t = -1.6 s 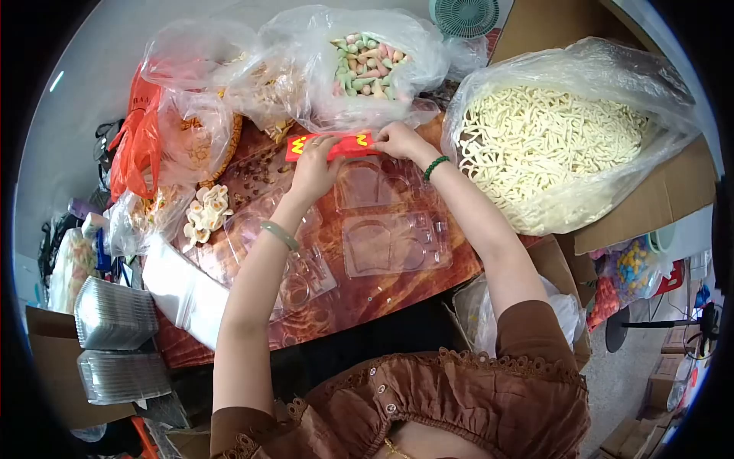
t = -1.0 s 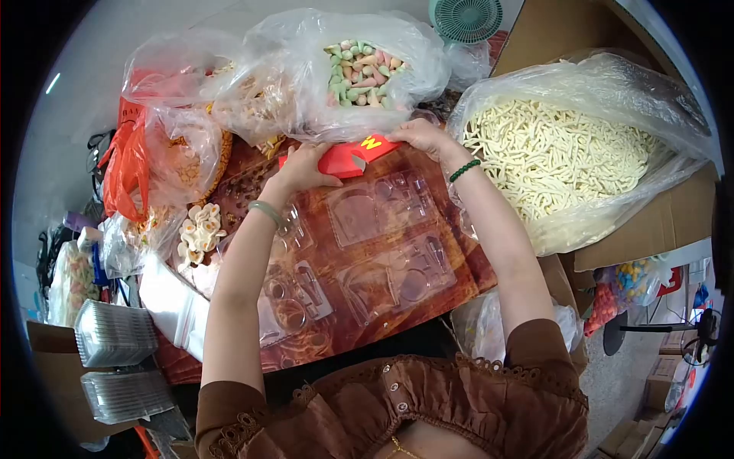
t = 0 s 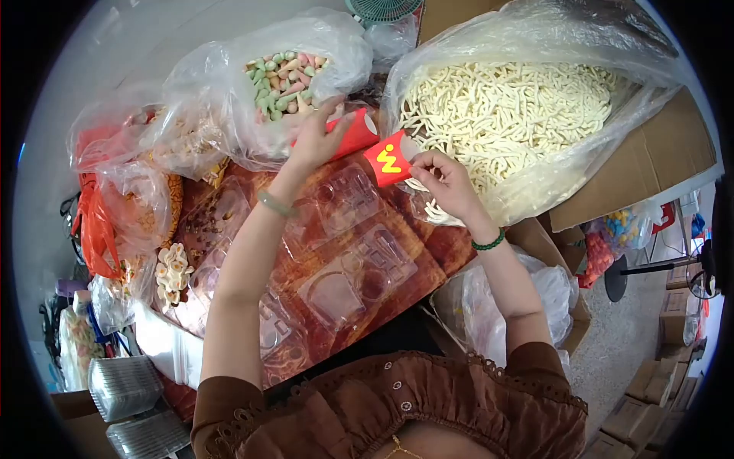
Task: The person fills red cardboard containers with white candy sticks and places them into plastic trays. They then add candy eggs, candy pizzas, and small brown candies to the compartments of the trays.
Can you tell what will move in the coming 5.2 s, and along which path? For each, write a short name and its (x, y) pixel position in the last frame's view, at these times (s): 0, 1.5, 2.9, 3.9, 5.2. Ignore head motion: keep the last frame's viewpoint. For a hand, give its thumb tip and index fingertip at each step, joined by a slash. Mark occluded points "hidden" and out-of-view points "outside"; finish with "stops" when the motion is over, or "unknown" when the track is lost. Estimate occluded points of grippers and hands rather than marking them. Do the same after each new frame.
red cardboard fry container: (392, 160) (393, 186) (413, 161) (414, 164) (411, 176)
bunch of white candy sticks: hidden hidden (415, 142) (415, 143) (415, 161)
left hand: (360, 127)/(346, 98) (393, 186)/(395, 175) (422, 161)/(420, 152) (422, 164)/(419, 152) (417, 182)/(414, 161)
right hand: (415, 170)/(414, 168) (427, 146)/(438, 139) (432, 151)/(423, 142) (425, 163)/(419, 164) (430, 163)/(433, 155)

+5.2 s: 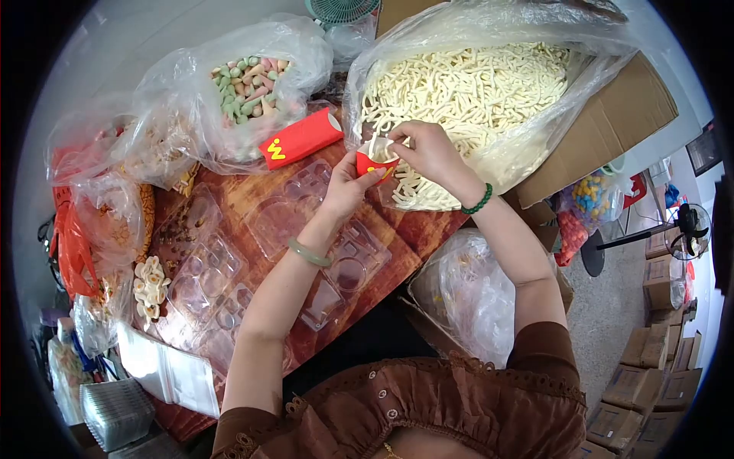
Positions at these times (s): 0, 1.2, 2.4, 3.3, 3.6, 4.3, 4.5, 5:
stack of red cardboard containers: (302, 137) (302, 137) (308, 134) (325, 129) (323, 134) stops
red cardboard fry container: (376, 164) (261, 220) (272, 218) stops
red cardboard fry container: hidden hidden (336, 124) (357, 125) (357, 131) (373, 105) (349, 109) (347, 149)
bunch of white candy sticks: (378, 148) (260, 198) hidden hidden hidden hidden hidden (266, 208)
left hand: (382, 168)/(378, 149) (272, 220)/(266, 202) (338, 149)/(330, 98) (347, 147)/(352, 103) (361, 153)/(354, 108) (376, 123)/(351, 85) (352, 108)/(347, 98) (347, 152)/(342, 137)
right hand: (393, 148)/(395, 140) (262, 226)/(259, 217) (345, 138)/(353, 133) (373, 141)/(373, 138) (371, 145)/(372, 144) (404, 119)/(401, 115) (402, 129)/(398, 114) (412, 139)/(411, 127)

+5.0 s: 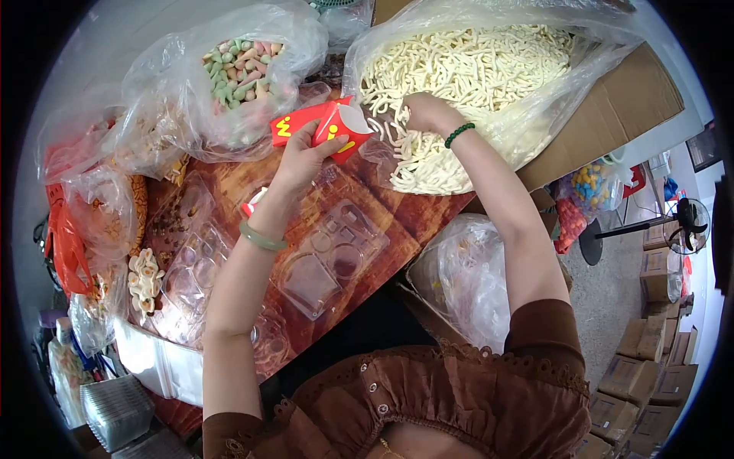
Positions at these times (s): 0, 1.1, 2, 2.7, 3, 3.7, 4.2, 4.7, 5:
red cardboard fry container: (343, 131) (357, 150) (382, 128) (380, 126) (385, 125) (388, 131) (372, 133) (379, 143) (374, 145)
bunch of white candy sticks: hidden hidden (388, 102) (393, 107) (387, 107) (390, 114) (381, 116) (384, 121) (380, 127)
left hand: (343, 134)/(337, 119) (360, 149)/(357, 137) (386, 129)/(378, 120) (389, 126)/(380, 116) (391, 127)/(382, 116) (393, 131)/(387, 115) (369, 137)/(367, 116) (378, 145)/(377, 127) (373, 148)/(372, 132)
right hand: (410, 122)/(409, 109) (392, 130)/(401, 114) (399, 110)/(401, 97) (397, 115)/(392, 107) (393, 113)/(389, 107) (392, 117)/(384, 110) (409, 121)/(398, 100) (390, 120)/(384, 100) (421, 72)/(430, 64)

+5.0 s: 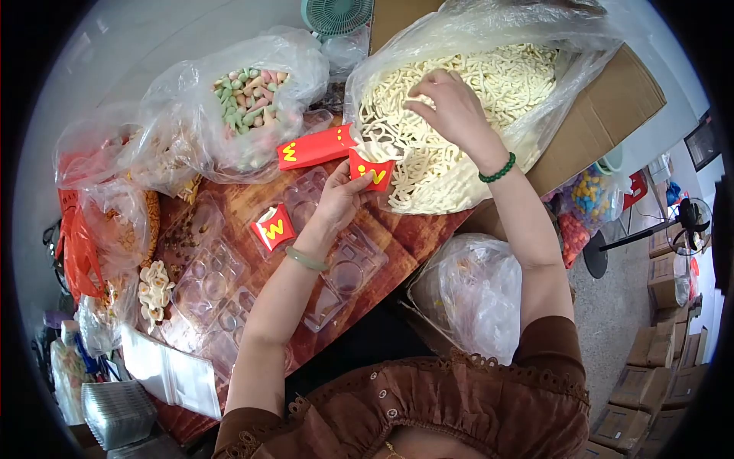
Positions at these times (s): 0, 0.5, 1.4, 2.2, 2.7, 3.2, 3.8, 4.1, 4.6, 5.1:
stack of red cardboard containers: (318, 147) (318, 147) (318, 147) (318, 147) (314, 148) (309, 149) (296, 156) stops
red cardboard fry container: (372, 169) (355, 180) (302, 249) (319, 285) stops
red cardboard fry container: hidden hidden hidden hidden (344, 140) (338, 140) (356, 118) (334, 132) (336, 155) (347, 162)
bunch of white candy sticks: (377, 151) (359, 163) hidden (308, 266) stops
left hand: (370, 171)/(369, 157) (356, 188)/(349, 168) (302, 265)/(288, 243) (319, 309)/(271, 273) (344, 161)/(334, 116) (347, 161)/(340, 121) (346, 134)/(317, 98) (338, 129)/(335, 122) (339, 154)/(336, 147) (350, 158)/(347, 150)
right hand: (410, 100)/(419, 91) (376, 183)/(361, 175) (293, 254)/(288, 244) (310, 221)/(309, 207) (351, 147)/(358, 147) (355, 150)/(358, 150) (382, 125)/(382, 123) (372, 156)/(385, 156) (420, 167)/(416, 150) (381, 140)/(392, 137)

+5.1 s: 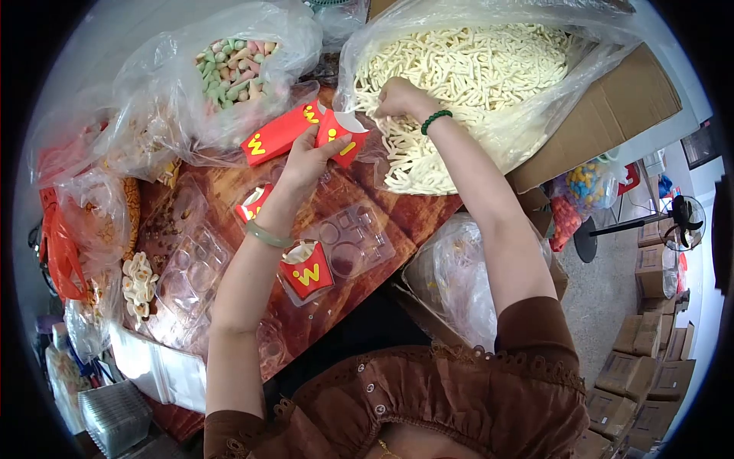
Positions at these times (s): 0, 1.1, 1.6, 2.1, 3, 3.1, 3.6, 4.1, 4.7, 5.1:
red cardboard fry container: (342, 138) (377, 149) (379, 133) (385, 137) (375, 140) (376, 141) (371, 154) (348, 187) (195, 303) (183, 298)
bunch of white candy sticks: hidden (406, 92) (378, 110) (385, 113) (374, 118) (375, 119) (376, 137) (350, 176) (177, 295) (173, 290)
left hand: (346, 134)/(342, 124) (385, 149)/(380, 138) (385, 134)/(377, 121) (388, 138)/(385, 124) (385, 147)/(379, 128) (383, 147)/(376, 126) (378, 161)/(369, 135) (356, 197)/(347, 166) (216, 324)/(163, 308) (192, 317)/(155, 302)
right hand: (377, 114)/(390, 111) (400, 102)/(407, 80) (387, 125)/(383, 114) (397, 121)/(387, 108) (379, 126)/(378, 123) (378, 121)/(376, 118) (393, 130)/(396, 115) (345, 170)/(345, 156) (187, 308)/(187, 296) (171, 297)/(171, 287)

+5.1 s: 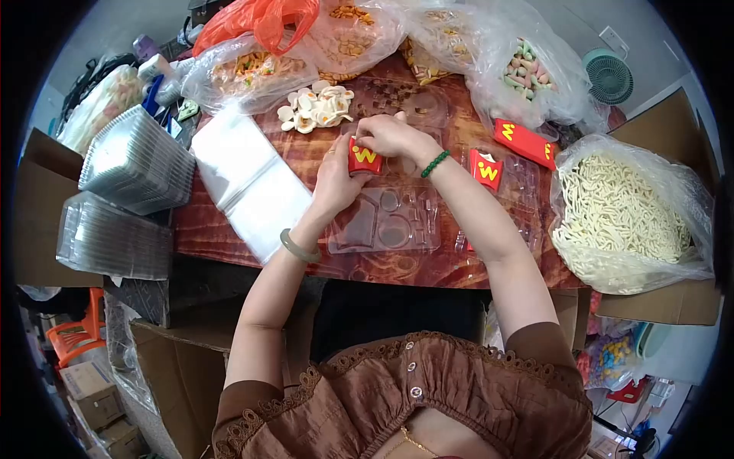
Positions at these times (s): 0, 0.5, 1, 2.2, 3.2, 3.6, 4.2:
red cardboard fry container: hidden (554, 153) (556, 153) (567, 185) (565, 200) (578, 201) (584, 199)
bunch of white candy sticks: (395, 143) (366, 137) stops
bunch of white candy sticks: hidden hidden hidden hidden (574, 186) (595, 187) (597, 193)
left hand: (367, 176)/(348, 132) (467, 147)/(472, 104) (539, 165)/(552, 136) (573, 180)/(569, 173) (570, 194)/(567, 191) (581, 200)/(577, 194) (587, 202)/(585, 190)
right hand: (359, 144)/(362, 139) (563, 160)/(564, 158) (559, 171)/(563, 173) (573, 227)/(578, 213) (570, 190)/(577, 192) (601, 194)/(602, 187) (598, 197)/(599, 194)

